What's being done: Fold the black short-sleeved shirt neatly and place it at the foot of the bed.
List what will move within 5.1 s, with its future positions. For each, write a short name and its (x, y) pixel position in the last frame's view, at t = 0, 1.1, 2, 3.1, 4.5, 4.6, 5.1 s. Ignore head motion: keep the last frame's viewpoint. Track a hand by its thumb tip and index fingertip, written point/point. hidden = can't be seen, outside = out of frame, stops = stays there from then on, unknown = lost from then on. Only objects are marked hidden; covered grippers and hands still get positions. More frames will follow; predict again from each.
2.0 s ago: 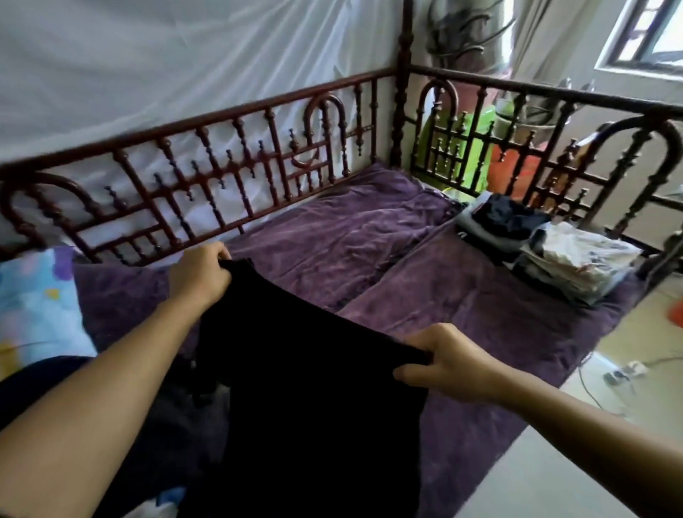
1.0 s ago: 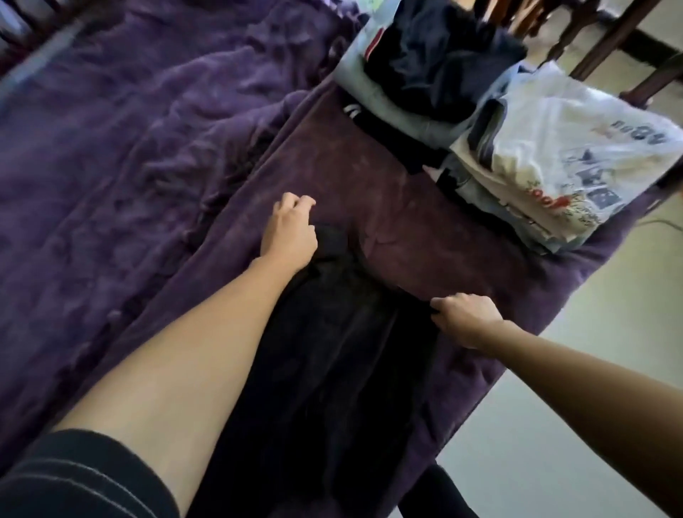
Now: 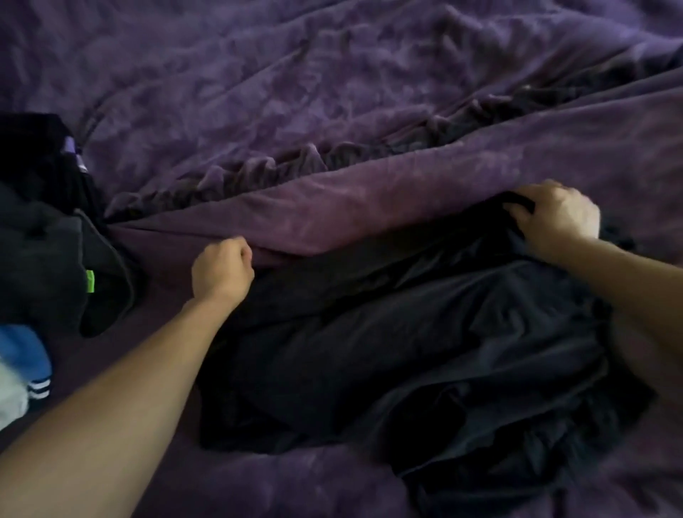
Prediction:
black short-sleeved shirt: (416, 347) (409, 294) (391, 353) (391, 384) (374, 362) (370, 341) (373, 334)
left hand: (241, 255)/(248, 257) (259, 425)/(236, 416) (241, 463)/(219, 457) (255, 281)/(234, 259) (184, 238)/(192, 218) (169, 201)/(181, 187) (234, 194)/(221, 170)
right hand: (507, 203)/(512, 195) (432, 493)/(425, 468) (475, 514)/(481, 466) (475, 208)/(488, 182) (505, 137)/(514, 153) (532, 95)/(536, 117) (427, 219)/(417, 210)

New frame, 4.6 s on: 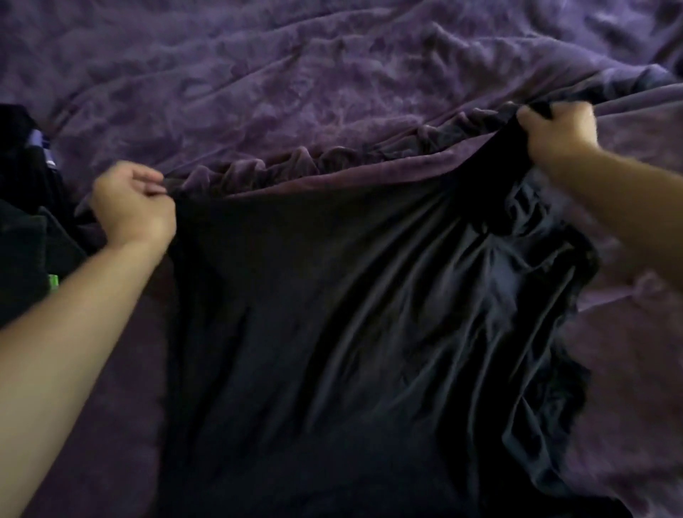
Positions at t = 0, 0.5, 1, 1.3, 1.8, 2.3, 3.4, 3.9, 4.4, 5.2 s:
black short-sleeved shirt: (368, 347) (368, 340) (380, 336) (388, 348) (392, 416) (382, 425) (363, 428) (356, 425) (310, 425) (294, 449)
left hand: (153, 197)/(167, 183) (223, 193)/(211, 168) (253, 216)/(255, 184) (218, 256)/(221, 236) (200, 497)/(215, 473) (352, 511)/(362, 468) (401, 491)/(406, 457) (460, 458)/(481, 429) (272, 484)/(289, 472) (320, 433)/(321, 398)
right hand: (522, 106)/(523, 128) (422, 223)/(412, 214) (465, 186)/(508, 128) (503, 206)/(528, 189) outside/(574, 493) outside/(521, 499) (583, 379)/(567, 374) (558, 423)/(575, 407) (338, 460)/(348, 404) (371, 459)/(384, 430)

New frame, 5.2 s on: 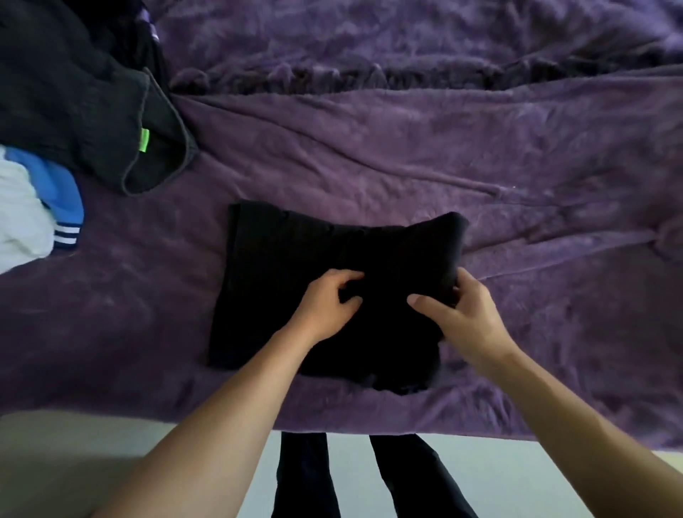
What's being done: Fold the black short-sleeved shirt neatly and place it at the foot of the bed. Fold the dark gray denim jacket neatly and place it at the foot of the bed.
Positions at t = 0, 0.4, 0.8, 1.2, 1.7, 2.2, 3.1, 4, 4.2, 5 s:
black short-sleeved shirt: (336, 299) (283, 287) (269, 283) (274, 287) (277, 321) outside hidden outside outside outside
left hand: (357, 299)/(360, 273) (164, 317)/(174, 304) (258, 276)/(259, 242) (268, 239)/(269, 187) (265, 272)/(262, 266) outside unknown
right hand: (410, 298)/(424, 281) (212, 276)/(238, 257) (296, 281)/(306, 245) (313, 245)/(337, 190) (334, 299)/(348, 282) outside unknown

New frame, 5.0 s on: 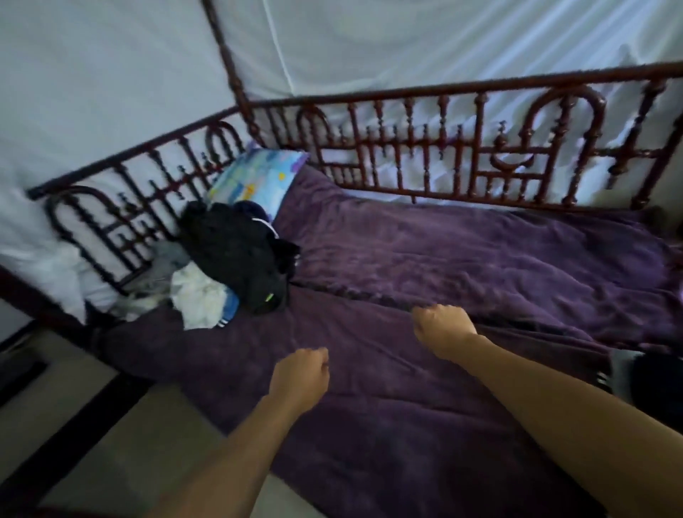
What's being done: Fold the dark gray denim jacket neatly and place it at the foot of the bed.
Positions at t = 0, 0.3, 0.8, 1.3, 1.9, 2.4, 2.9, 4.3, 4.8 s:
dark gray denim jacket: (237, 254) (237, 254) (237, 254) (237, 254) (237, 254) (211, 239) (160, 224) (167, 268) (107, 221)
left hand: (326, 359)/(325, 362) (154, 383)/(157, 380) (67, 353)/(71, 353) (47, 313)/(52, 315) (125, 283)/(125, 287) (167, 281)/(170, 283) (171, 264)/(189, 254) (231, 307)/(231, 308) (148, 187)/(139, 183)
right hand: (419, 321)/(419, 319) (261, 318)/(268, 318) (176, 305)/(183, 305) (154, 294)/(159, 293) (225, 285)/(231, 283) (244, 282)/(259, 274) (160, 290)/(173, 290) (179, 351)/(183, 348) (171, 267)/(192, 264)

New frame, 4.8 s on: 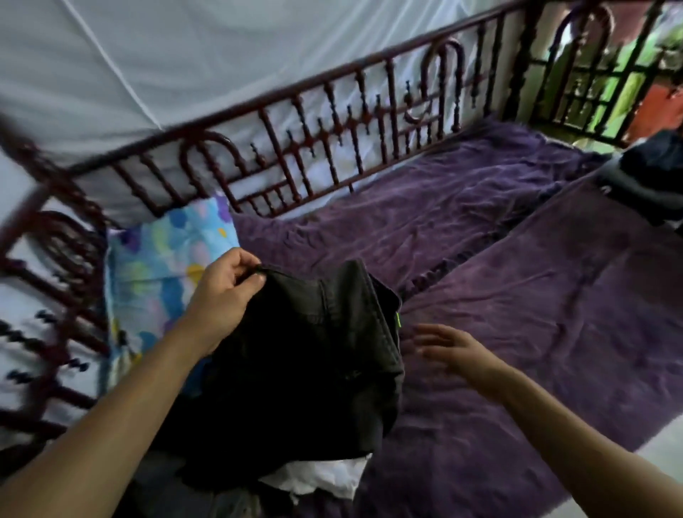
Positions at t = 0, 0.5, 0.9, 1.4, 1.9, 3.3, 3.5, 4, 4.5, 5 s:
dark gray denim jacket: (299, 379) (214, 426) (214, 354) (294, 326) (486, 321) (608, 263) (591, 281) (574, 284) (562, 254) (557, 272)
left hand: (262, 277)/(262, 271) (58, 368)/(54, 375) (148, 294)/(143, 300) (109, 98)/(115, 105) (341, 192)/(313, 186) (567, 178)/(563, 178) (544, 225)/(543, 225) (489, 272)/(461, 275) (448, 207)/(437, 205) (435, 253)/(432, 257)
right hand: (417, 356)/(412, 335) (311, 363)/(294, 372) (334, 141)/(310, 131) (432, 1)/outside (644, 134)/(631, 119) outside outside (556, 254)/(535, 235) (529, 167)/(525, 165) (524, 223)/(520, 218)

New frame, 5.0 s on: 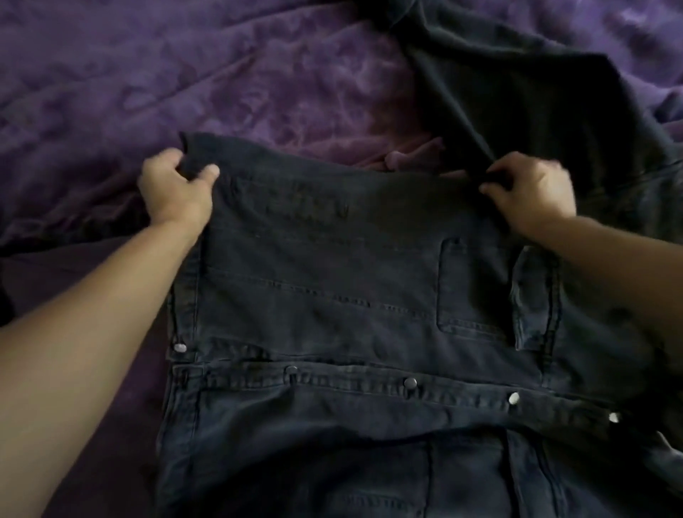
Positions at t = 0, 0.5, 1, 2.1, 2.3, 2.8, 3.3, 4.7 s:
dark gray denim jacket: (411, 358) (397, 339) (406, 341) outside (395, 495) (399, 472) (396, 464) (389, 412)
left hand: (214, 165)/(203, 170) (219, 207)/(185, 186) outside outside outside outside (159, 512)/(125, 485) outside/(266, 515)
right hand: (482, 185)/(490, 164) (470, 176)/(492, 132) outside/(369, 513) outside outside outside outside/(512, 489) outside/(452, 511)

